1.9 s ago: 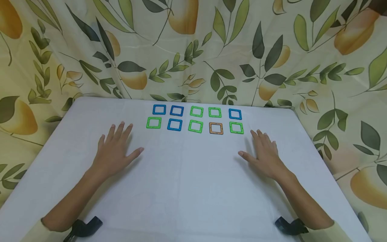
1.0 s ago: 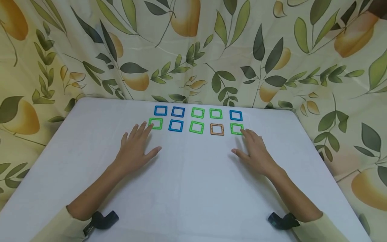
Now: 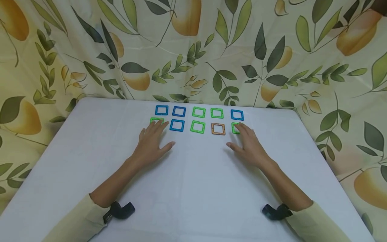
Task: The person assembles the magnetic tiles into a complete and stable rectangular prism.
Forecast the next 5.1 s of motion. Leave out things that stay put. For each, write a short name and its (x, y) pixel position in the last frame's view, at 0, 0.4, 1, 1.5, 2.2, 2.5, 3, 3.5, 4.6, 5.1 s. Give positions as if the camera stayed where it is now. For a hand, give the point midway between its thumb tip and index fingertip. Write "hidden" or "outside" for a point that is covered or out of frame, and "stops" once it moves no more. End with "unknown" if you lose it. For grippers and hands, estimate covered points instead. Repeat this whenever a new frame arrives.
left hand: (178, 133) (183, 132) (188, 130) (191, 128) (195, 125) (197, 124) (199, 123) (203, 124) (203, 128) (203, 129)
right hand: (237, 134) (234, 132) (231, 130) (229, 129) (227, 129) (227, 129) (226, 128) (224, 128) (222, 130) (220, 130)

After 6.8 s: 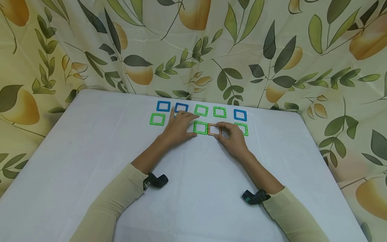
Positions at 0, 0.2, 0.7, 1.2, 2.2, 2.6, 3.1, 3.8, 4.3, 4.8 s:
left hand: (205, 125) (202, 123) (191, 118) (187, 122) (185, 123) (187, 122) (188, 121) (190, 122) (191, 123) (194, 123)

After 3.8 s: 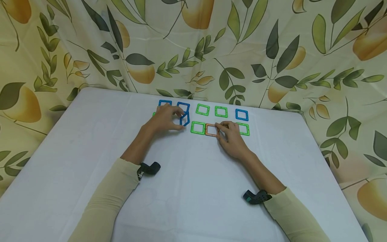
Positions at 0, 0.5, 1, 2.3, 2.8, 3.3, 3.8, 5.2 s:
blue square magnetic tile: (184, 119) (186, 119) (189, 120) (192, 122) stops
left hand: (191, 121) (193, 122) (196, 123) (199, 124) stops

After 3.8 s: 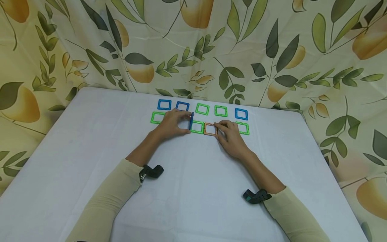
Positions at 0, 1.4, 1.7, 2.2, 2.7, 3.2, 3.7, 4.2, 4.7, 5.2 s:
right hand: (221, 129) (223, 130) (228, 129) (237, 126) (247, 127) (254, 127) (253, 128) (254, 128) stops

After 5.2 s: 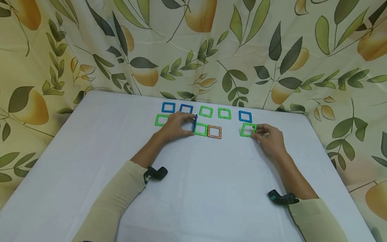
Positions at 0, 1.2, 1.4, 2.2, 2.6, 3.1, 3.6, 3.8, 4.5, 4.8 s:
green square magnetic tile: (249, 130) (240, 132) (239, 132) (229, 131) (225, 130) (219, 130) (216, 129) (215, 129) (209, 130) (207, 130)
right hand: (261, 131) (253, 134) (252, 134) (242, 133) (238, 132) (233, 132) (229, 131) (227, 131) (222, 131) (220, 131)

